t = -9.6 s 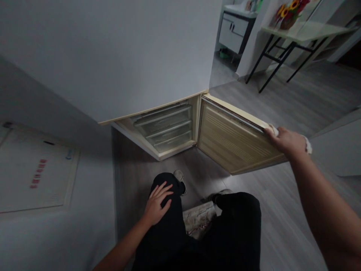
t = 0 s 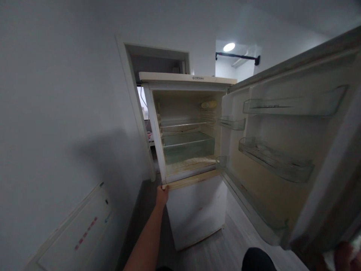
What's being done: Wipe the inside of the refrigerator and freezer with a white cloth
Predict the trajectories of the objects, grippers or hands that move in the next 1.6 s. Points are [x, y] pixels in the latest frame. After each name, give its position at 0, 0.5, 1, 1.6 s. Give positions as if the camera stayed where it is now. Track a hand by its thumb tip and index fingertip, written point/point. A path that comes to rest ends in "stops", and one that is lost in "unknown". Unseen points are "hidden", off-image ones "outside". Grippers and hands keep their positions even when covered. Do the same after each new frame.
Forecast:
white cloth: hidden hidden [272, 249] outside
small white freezer door: [199, 211] [196, 209] [199, 218] [213, 229]
left hand: [168, 183]/[165, 184] [165, 185]/[163, 187] [169, 201]/[165, 205] [191, 242]/[189, 250]

